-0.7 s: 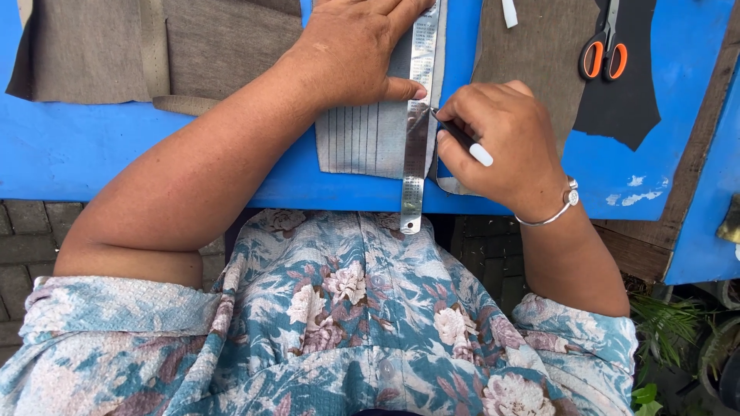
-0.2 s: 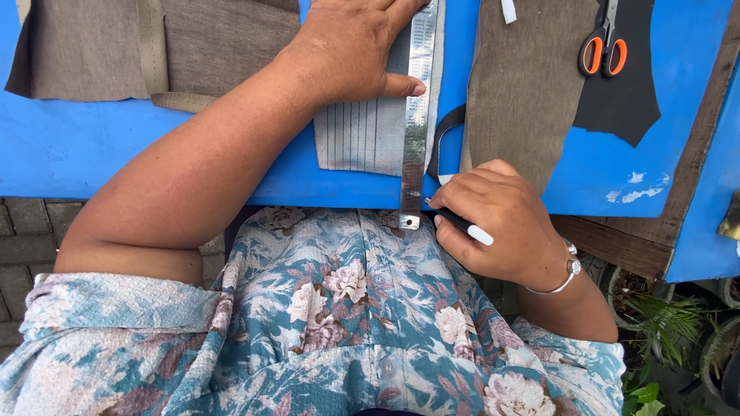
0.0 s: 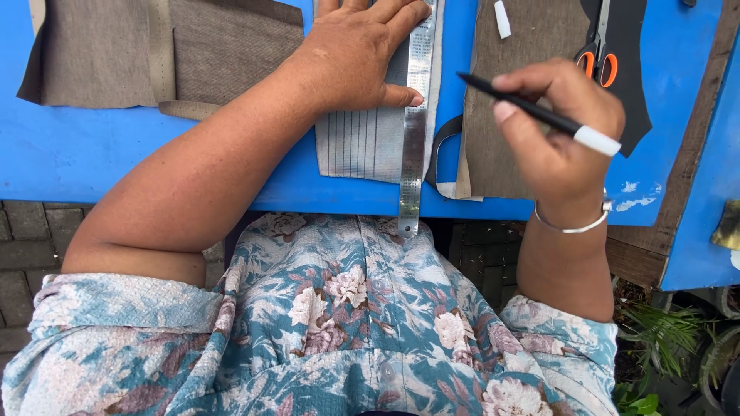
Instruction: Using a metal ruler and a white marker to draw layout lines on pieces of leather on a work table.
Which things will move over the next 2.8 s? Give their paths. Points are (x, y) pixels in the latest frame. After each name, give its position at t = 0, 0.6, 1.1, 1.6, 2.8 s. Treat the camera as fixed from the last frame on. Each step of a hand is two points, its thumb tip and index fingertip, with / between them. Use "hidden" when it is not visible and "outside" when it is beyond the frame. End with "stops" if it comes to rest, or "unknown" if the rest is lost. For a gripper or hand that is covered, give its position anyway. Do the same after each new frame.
black marker with white end: (539, 113) (501, 15) (506, 16) (493, 12) (456, 96)
right hand: (498, 95)/(500, 88) outside outside outside (439, 96)/(440, 82)

